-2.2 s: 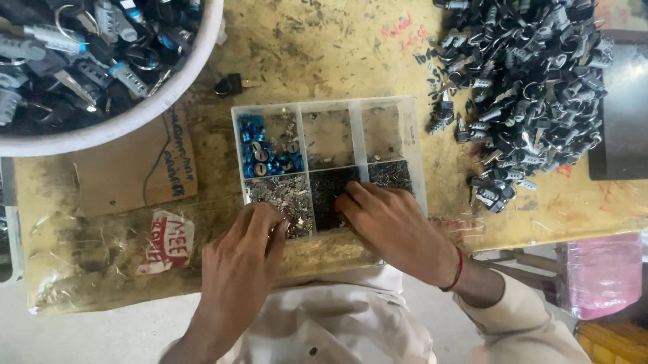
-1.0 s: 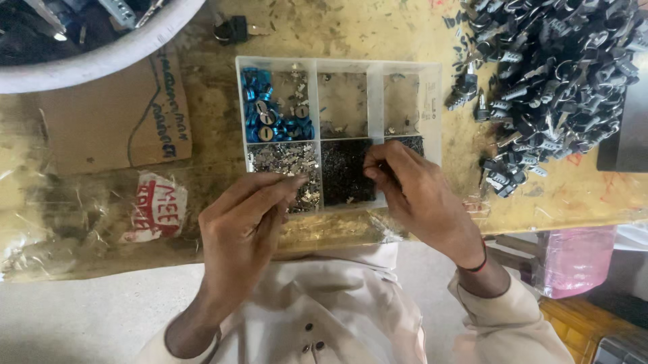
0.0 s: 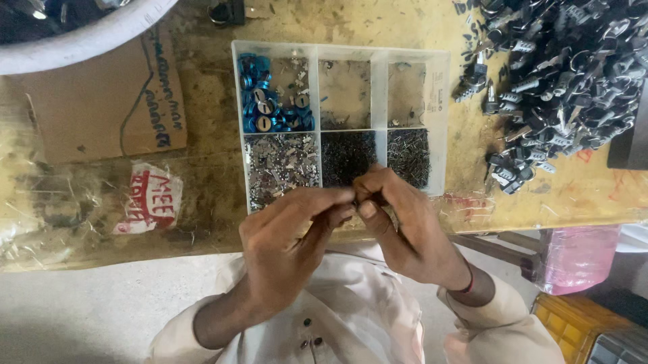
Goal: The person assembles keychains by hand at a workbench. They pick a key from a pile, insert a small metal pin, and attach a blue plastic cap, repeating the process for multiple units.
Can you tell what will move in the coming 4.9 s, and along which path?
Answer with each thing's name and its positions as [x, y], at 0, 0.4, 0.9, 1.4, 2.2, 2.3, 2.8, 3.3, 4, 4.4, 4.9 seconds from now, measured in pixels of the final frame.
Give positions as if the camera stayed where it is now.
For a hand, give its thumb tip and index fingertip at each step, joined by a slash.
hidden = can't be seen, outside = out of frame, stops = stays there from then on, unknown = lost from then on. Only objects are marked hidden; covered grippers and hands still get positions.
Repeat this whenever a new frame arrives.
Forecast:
tiny silver metal plate: [353, 201] [342, 207] [335, 192] [316, 217] [335, 216] [338, 214] [359, 207] [344, 208] [344, 210] [344, 214] [334, 231]
left hand: [345, 205]/[346, 184] [333, 212]/[336, 201] [325, 197]/[326, 190] [311, 213]/[314, 203] [326, 219]/[329, 209] [327, 218]/[331, 208] [349, 209]/[357, 204] [334, 209]/[337, 201] [335, 212]/[336, 203] [333, 216]/[336, 207] [334, 238]/[334, 230]
right hand: [363, 203]/[359, 199] [351, 205]/[346, 191] [370, 197]/[346, 189] [370, 182]/[361, 171] [417, 170]/[415, 162] [419, 169]/[419, 159] [362, 219]/[378, 206] [352, 217]/[358, 206] [351, 221]/[353, 210] [355, 219]/[353, 215] [348, 246]/[348, 235]

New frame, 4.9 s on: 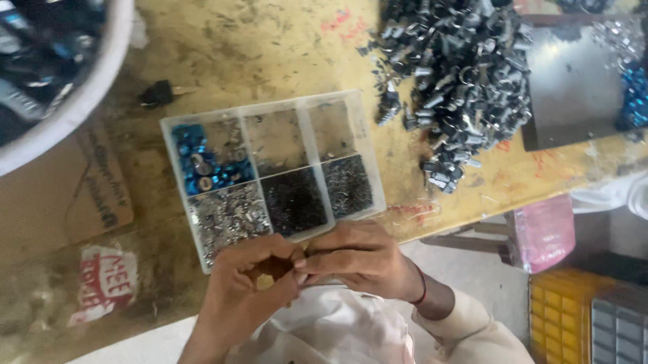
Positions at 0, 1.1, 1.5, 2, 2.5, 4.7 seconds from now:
black key with grey lock cylinder: [388, 104] [391, 104] [429, 126] [346, 232] [327, 233] hidden
tiny silver metal plate: [297, 267] [275, 261] [307, 244] [329, 242] [320, 237] hidden
left hand: [300, 274]/[299, 266] [270, 258]/[275, 254] [299, 244]/[307, 237] [319, 247]/[327, 238] [314, 245]/[323, 233] [397, 261]/[397, 245]
right hand: [311, 279]/[306, 268] [388, 125]/[370, 114] [445, 110]/[424, 109] [340, 254]/[343, 209] [348, 243]/[345, 222] [393, 108]/[390, 101]

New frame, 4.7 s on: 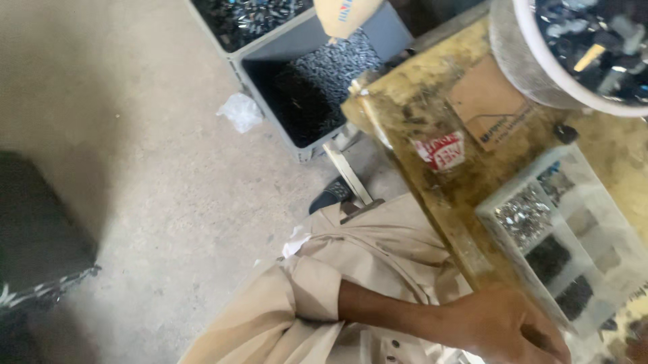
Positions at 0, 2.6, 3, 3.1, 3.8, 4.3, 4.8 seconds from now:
tiny silver metal plate: hidden hidden hidden hidden [546, 264] [550, 277] hidden

